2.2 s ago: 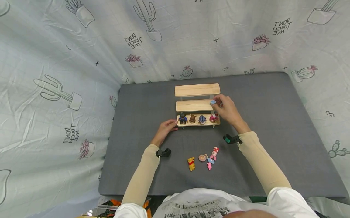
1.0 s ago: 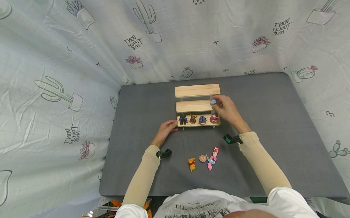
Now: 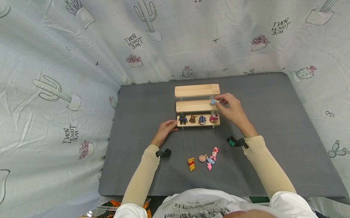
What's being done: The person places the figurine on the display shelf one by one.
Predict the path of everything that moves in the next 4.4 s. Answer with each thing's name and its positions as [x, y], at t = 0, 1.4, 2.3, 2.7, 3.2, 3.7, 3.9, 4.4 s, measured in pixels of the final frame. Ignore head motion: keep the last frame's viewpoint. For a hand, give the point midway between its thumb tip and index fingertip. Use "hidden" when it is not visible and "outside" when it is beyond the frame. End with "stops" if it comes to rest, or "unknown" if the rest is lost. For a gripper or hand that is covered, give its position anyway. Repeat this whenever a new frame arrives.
right hand: [214, 102] [193, 136] [194, 160] [196, 162] [197, 161] [198, 161] [198, 158] [197, 156]

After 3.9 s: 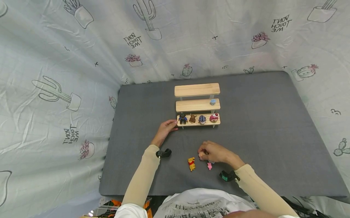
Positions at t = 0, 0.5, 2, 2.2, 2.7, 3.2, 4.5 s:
peach round-headed figurine: [202, 156] [201, 153] [178, 133] [178, 133] [178, 133] [176, 136] [191, 134]
right hand: [198, 158] [197, 155] [197, 140] [192, 141] [178, 139] [174, 138] [188, 133]

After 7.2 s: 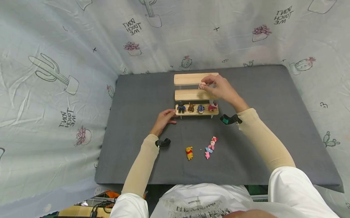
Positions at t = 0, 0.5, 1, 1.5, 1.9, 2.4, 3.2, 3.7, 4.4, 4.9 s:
right hand: [200, 84] [199, 88] [200, 90] [200, 91] [200, 91] [200, 91] [198, 94] [197, 105] [200, 128] [198, 139]

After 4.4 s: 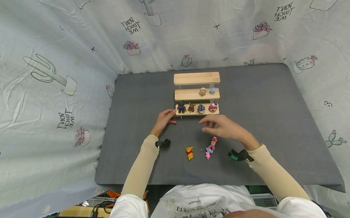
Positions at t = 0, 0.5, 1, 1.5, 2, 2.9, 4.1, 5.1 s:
small pink figurine: [208, 156] [208, 156] [208, 156] [208, 156] [208, 155] [205, 151] [198, 138] [200, 124]
right hand: [200, 129] [199, 140] [203, 148] [203, 156] [204, 156] [202, 155] [195, 141] [197, 124]

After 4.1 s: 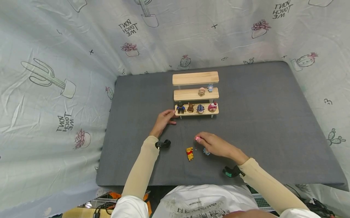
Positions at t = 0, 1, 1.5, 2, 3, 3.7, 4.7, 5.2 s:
small pink figurine: [197, 139] [199, 124] [202, 115] [201, 109] [206, 95] [203, 93] [195, 83] [192, 89]
right hand: [195, 141] [196, 124] [202, 113] [201, 107] [203, 92] [199, 92] [192, 83] [188, 88]

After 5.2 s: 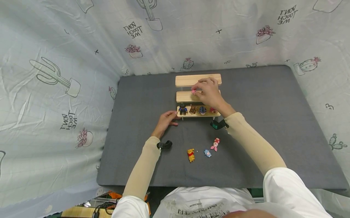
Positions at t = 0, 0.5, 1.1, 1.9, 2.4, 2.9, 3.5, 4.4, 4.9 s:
right hand: [191, 91] [192, 93] [193, 95] [193, 94] [191, 99] [186, 119] [183, 144] [186, 155] [187, 158]

